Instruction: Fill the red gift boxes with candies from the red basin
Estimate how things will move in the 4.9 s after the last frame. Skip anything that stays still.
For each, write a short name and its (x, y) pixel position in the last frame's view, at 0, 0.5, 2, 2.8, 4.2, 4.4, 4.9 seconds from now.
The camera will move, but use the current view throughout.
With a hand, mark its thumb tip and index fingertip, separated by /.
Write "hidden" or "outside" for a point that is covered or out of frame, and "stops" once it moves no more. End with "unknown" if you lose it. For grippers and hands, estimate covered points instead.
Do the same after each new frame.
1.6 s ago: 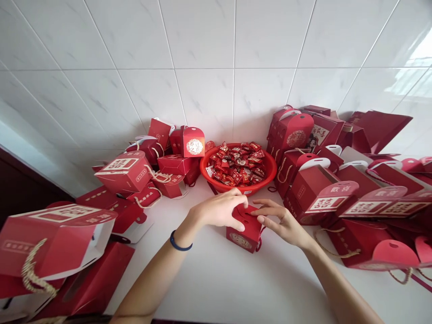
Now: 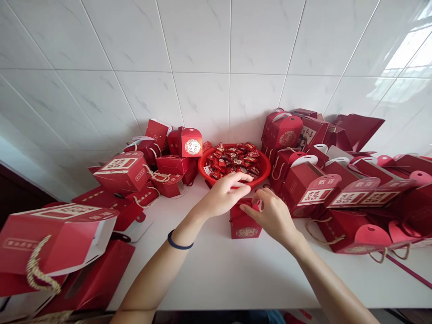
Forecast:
red gift box with red cord handles: (246, 221) (244, 222) hidden hidden (301, 144) stops
red gift box with round emblem and rounded flaps: (188, 142) (188, 142) (188, 142) (188, 142) hidden (223, 169) (233, 213)
left hand: (251, 188)/(254, 182) (248, 197)/(248, 200) (244, 187)/(247, 181) (244, 191)/(247, 185) unknown
right hand: (244, 206)/(255, 208) (249, 197)/(249, 203) unknown

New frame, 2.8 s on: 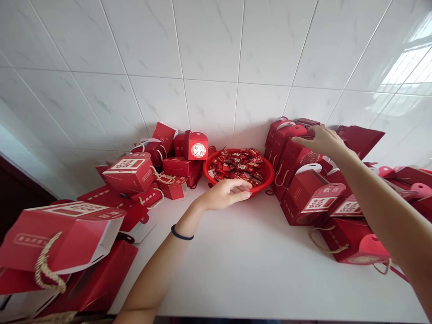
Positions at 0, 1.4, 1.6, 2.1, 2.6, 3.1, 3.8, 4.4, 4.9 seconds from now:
red gift box with round emblem and rounded flaps: (194, 146) hidden (233, 173) (239, 217) (239, 222) (237, 216) (236, 220) stops

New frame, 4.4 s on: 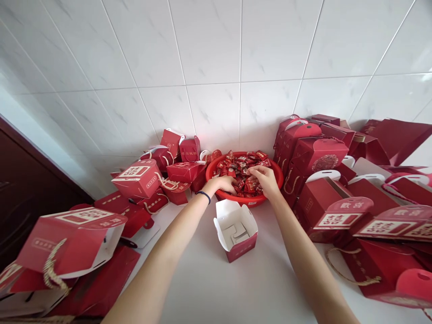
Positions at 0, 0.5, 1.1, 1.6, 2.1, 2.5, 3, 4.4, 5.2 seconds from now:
left hand: (233, 196)/(236, 192) (235, 197)/(236, 191) (239, 179)/(242, 178) (238, 191)/(239, 189) (247, 162)/(248, 170) (223, 183)/(232, 182) (232, 188)/(234, 183) (235, 168)/(233, 172) (244, 169)/(250, 162)
right hand: (248, 169)/(248, 171) (250, 167)/(250, 170) (250, 167)/(250, 170) (250, 167)/(250, 170) (244, 170)/(244, 165) (252, 169)/(251, 164) (256, 172)/(255, 167) (251, 166)/(253, 165) (251, 168)/(249, 162)

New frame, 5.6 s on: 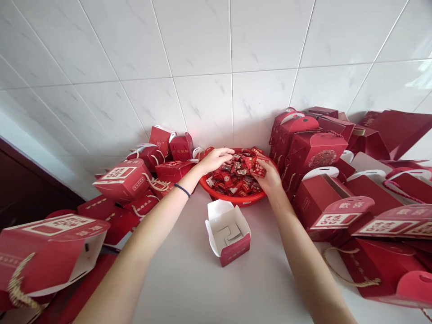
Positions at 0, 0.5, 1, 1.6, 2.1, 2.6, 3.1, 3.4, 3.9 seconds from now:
red gift box with round emblem and rounded flaps: (229, 234) (229, 234) (229, 234) (229, 234) (230, 245) (231, 243) (227, 243) (228, 246) (228, 246)
handful of red wrapped candies: (256, 167) (257, 167) (255, 166) (229, 195) (227, 230) (223, 246) (223, 246) hidden hidden
left hand: (232, 159)/(236, 154) (224, 168)/(233, 163) (233, 165)/(236, 167) (216, 216)/(219, 212) (206, 234)/(217, 225) (206, 237)/(219, 218) (202, 247)/(212, 229) (208, 259)/(220, 242) (224, 239)/(227, 230)
right hand: (254, 161)/(255, 155) (259, 160)/(260, 154) (256, 160)/(258, 157) (225, 192)/(222, 189) (226, 227)/(214, 233) (227, 215)/(216, 217) (240, 238)/(239, 221) (243, 233)/(237, 209) (241, 238)/(234, 232)

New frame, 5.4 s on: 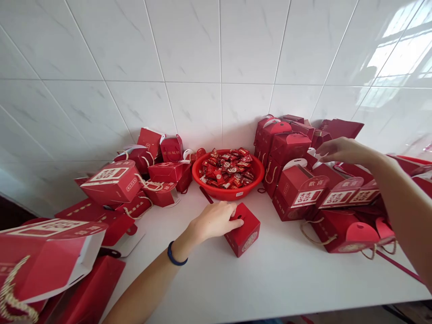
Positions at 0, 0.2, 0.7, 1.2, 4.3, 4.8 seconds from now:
left hand: (241, 220)/(231, 220) (242, 220)/(231, 219) (242, 220)/(231, 219) (243, 219)/(232, 218) (247, 218)/(236, 217) (249, 217)/(238, 214)
right hand: (321, 157)/(316, 155) (315, 152)/(318, 155) (313, 155)/(315, 159) (306, 155)/(312, 161) (310, 152)/(313, 158) (246, 246)/(245, 200)

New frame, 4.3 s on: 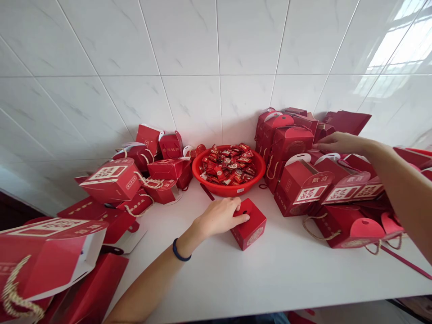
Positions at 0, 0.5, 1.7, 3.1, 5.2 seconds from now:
red gift box with round emblem and rounded flaps: (248, 223) (248, 221) (330, 133) (345, 128) (335, 142)
left hand: (247, 215)/(236, 214) (249, 213)/(239, 211) (249, 213)/(248, 213) (352, 156)/(337, 158) (339, 149)/(338, 156)
right hand: (312, 146)/(315, 152) (247, 242)/(245, 197) (319, 136)/(328, 123) (344, 129)/(348, 126) (323, 142)/(326, 134)

